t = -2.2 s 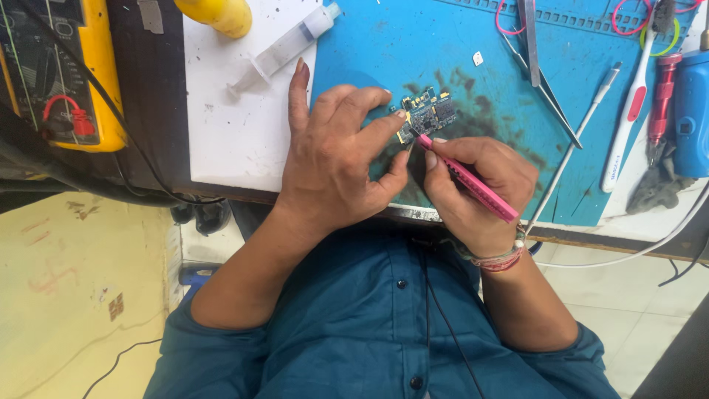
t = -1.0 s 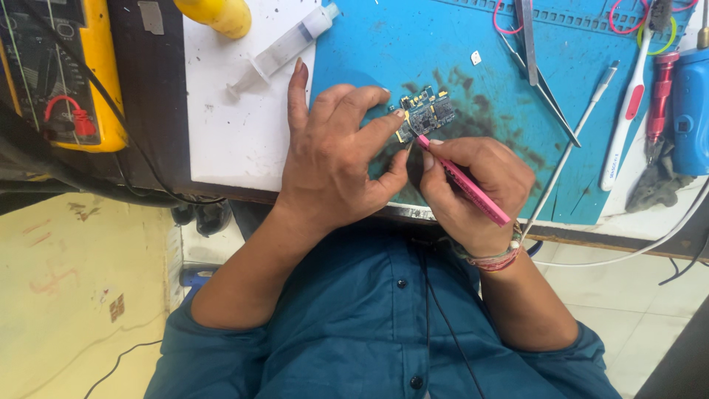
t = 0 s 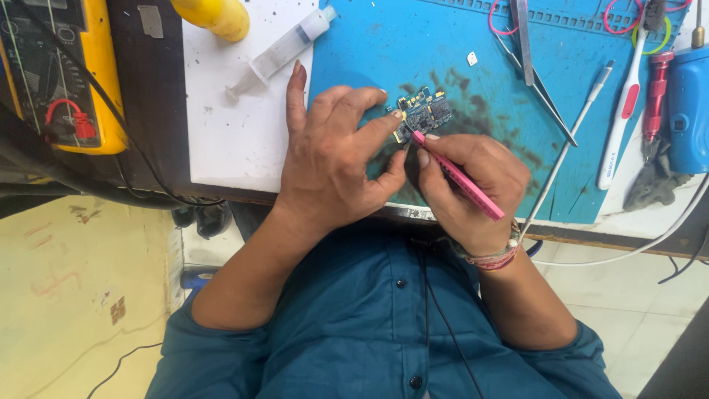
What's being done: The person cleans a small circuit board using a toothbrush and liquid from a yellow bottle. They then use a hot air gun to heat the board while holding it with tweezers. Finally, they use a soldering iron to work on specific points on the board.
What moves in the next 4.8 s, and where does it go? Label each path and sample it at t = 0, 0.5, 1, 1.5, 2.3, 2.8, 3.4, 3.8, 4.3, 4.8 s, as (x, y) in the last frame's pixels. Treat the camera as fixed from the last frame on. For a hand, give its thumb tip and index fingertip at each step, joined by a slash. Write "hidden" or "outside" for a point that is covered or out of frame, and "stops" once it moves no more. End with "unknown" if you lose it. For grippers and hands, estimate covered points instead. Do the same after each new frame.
small circuit board: (420, 115) (413, 116) (410, 103) (407, 98) (406, 99) (405, 99) (404, 99) (405, 101) stops
pink craft knife: (458, 175) (484, 171) (511, 171) (481, 171) (473, 171) (471, 170) (470, 171) (466, 194) (664, 97) (608, 100)
left hand: (402, 154)/(396, 121) (409, 155)/(388, 118) (404, 147)/(402, 97) (406, 149)/(407, 132) (404, 150)/(406, 132) (400, 150)/(408, 131) (404, 150)/(406, 131) (408, 153)/(416, 140) (413, 168)/(396, 158) (388, 147)/(388, 78)
right hand: (423, 153)/(431, 142) (454, 141)/(466, 132) (493, 138)/(498, 139) (448, 147)/(459, 136) (442, 147)/(450, 138) (439, 148)/(449, 136) (439, 149)/(447, 138) (426, 180)/(439, 168) (605, 101)/(613, 124) (634, 120)/(637, 100)

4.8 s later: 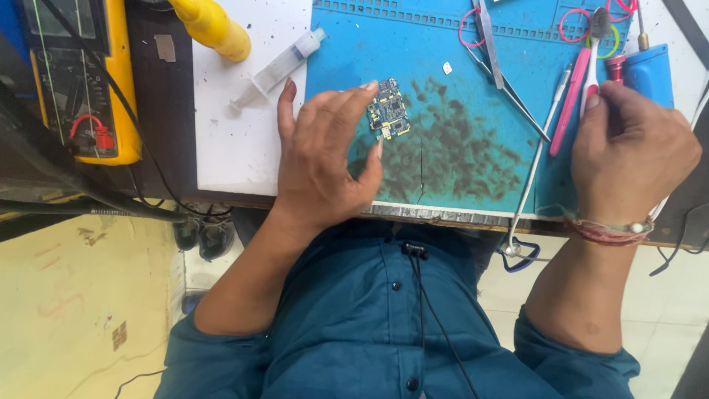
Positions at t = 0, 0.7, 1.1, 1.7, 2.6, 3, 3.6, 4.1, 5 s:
white and red toothbrush: (592, 94) (492, 147) (462, 162) (492, 135) (485, 133) (474, 137) (478, 122) (463, 125) (484, 141)
left hand: (375, 150)/(369, 86) (388, 142)/(374, 76) (391, 141)/(383, 85) (389, 143)/(384, 91) (386, 142)/(389, 105) (387, 143)/(390, 106) (389, 144)/(396, 113) stops
right hand: (600, 116)/(600, 98) (472, 153)/(465, 131) (454, 164)/(435, 138) (473, 136)/(462, 128) (451, 130)/(452, 119) (432, 143)/(421, 128) (437, 137)/(414, 124) (438, 147)/(412, 134) (423, 133)/(412, 125)

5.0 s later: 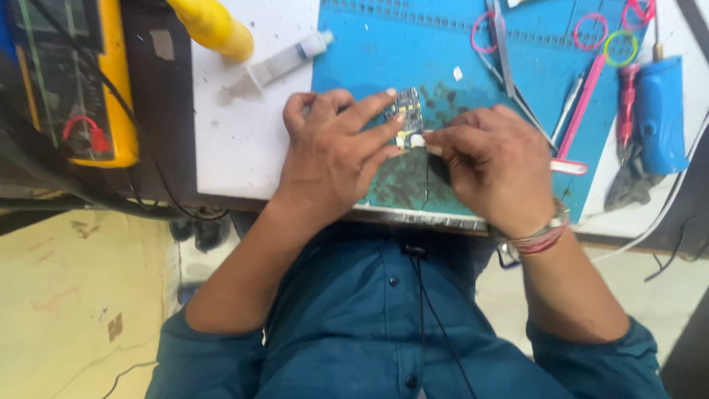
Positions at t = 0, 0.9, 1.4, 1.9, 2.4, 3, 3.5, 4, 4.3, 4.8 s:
white and red toothbrush: (498, 154) (500, 154) (502, 154) (504, 154) (504, 155) (502, 155) (498, 156) (483, 159) (471, 158) (485, 161)
yellow squeeze bottle: (214, 25) (208, 22) (348, 120) (351, 119) (353, 125) (248, 104) (216, 103) stops
clear plastic syringe: (278, 64) (278, 64) (278, 64) (278, 64) (278, 64) (274, 67) (257, 66) (259, 55) stops
left hand: (393, 154)/(398, 121) (239, 38)/(184, 4) (317, 122)/(343, 100) (329, 122)/(356, 106) (330, 123)/(360, 113) (276, 112)/(243, 75) (255, 113)/(205, 73) (372, 172)/(370, 138) (389, 157)/(391, 122) (387, 159)/(389, 125)
right hand: (431, 141)/(420, 133) (458, 128)/(464, 123) (461, 128)/(466, 122) (460, 129)/(468, 126) (461, 130)/(469, 122) (456, 135)/(460, 127) (450, 137)/(452, 129) (432, 149)/(430, 138) (424, 143)/(418, 134) (428, 151)/(420, 144)

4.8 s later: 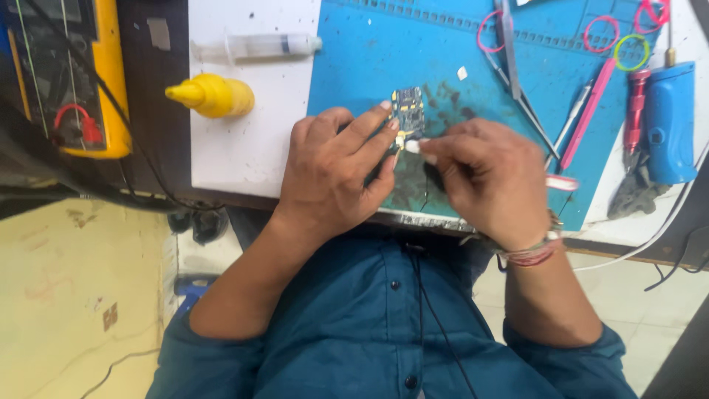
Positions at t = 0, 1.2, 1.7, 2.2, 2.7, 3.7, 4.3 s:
white and red toothbrush: (492, 165) (499, 142) (487, 144) (490, 136) (503, 136) (495, 139) (490, 139)
right hand: (433, 152)/(425, 145) (451, 152)/(424, 141) (443, 143)/(420, 131) (445, 143)/(421, 133) (442, 142)/(431, 133) (448, 152)/(424, 141) (446, 139)/(428, 128)

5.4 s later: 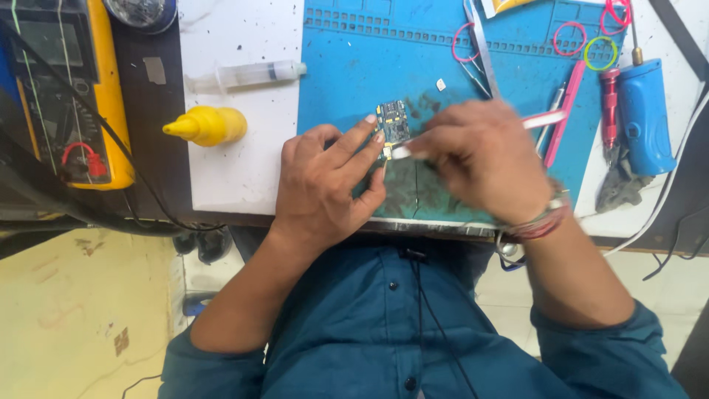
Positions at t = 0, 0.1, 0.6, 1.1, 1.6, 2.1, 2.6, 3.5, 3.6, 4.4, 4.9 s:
white and red toothbrush: (480, 134) (485, 131) (488, 132) (492, 140) (491, 132) (490, 141) (501, 160) (606, 112) stops
metal tweezers: (485, 91) (485, 91) (485, 91) (485, 91) (485, 91) (485, 91) (485, 91) (542, 123) (566, 146) (473, 180) (472, 179)
left hand: (378, 171)/(379, 134) (375, 172)/(376, 135) (376, 171)/(376, 136) (376, 170)/(377, 134) (377, 173)/(378, 135) (375, 172)/(376, 135) (378, 178)/(379, 141) (384, 173)/(378, 104) (385, 169)/(379, 105) (387, 167)/(378, 109) (389, 166)/(380, 116)
right hand: (431, 153)/(408, 148) (434, 153)/(412, 149) (428, 157)/(411, 151) (423, 152)/(408, 146) (426, 153)/(413, 147) (429, 154)/(409, 148) (435, 169)/(424, 163) (550, 147)/(563, 137) (557, 154)/(577, 147) (429, 163)/(438, 155) (426, 163)/(437, 155)

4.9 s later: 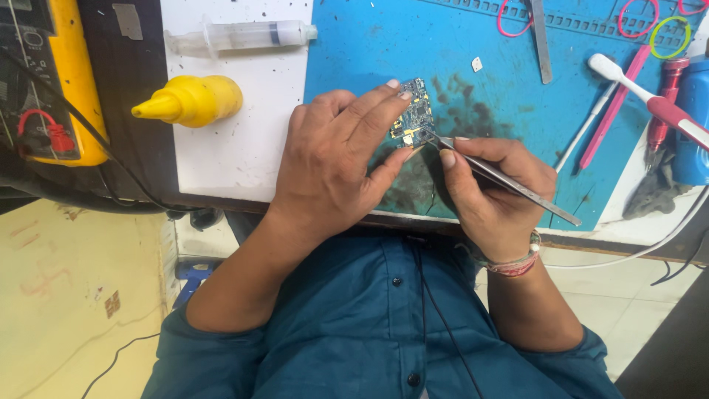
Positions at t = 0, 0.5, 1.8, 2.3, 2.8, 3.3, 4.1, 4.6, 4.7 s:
pink craft knife: (615, 107) (615, 107) (690, 113) (539, 158) (500, 154) (494, 152) stops
metal tweezers: (504, 178) (509, 174) (534, 68) stops
left hand: (407, 153)/(405, 95) (408, 153)/(404, 104) (417, 161)/(410, 105) (420, 152)/(413, 109) (408, 154)/(410, 116) stops
right hand: (449, 151)/(464, 144) (459, 147)/(470, 143) (665, 147)/(656, 128) (478, 135)/(501, 129) (459, 131)/(469, 116) (452, 127)/(461, 115) (449, 129)/(457, 121) stops

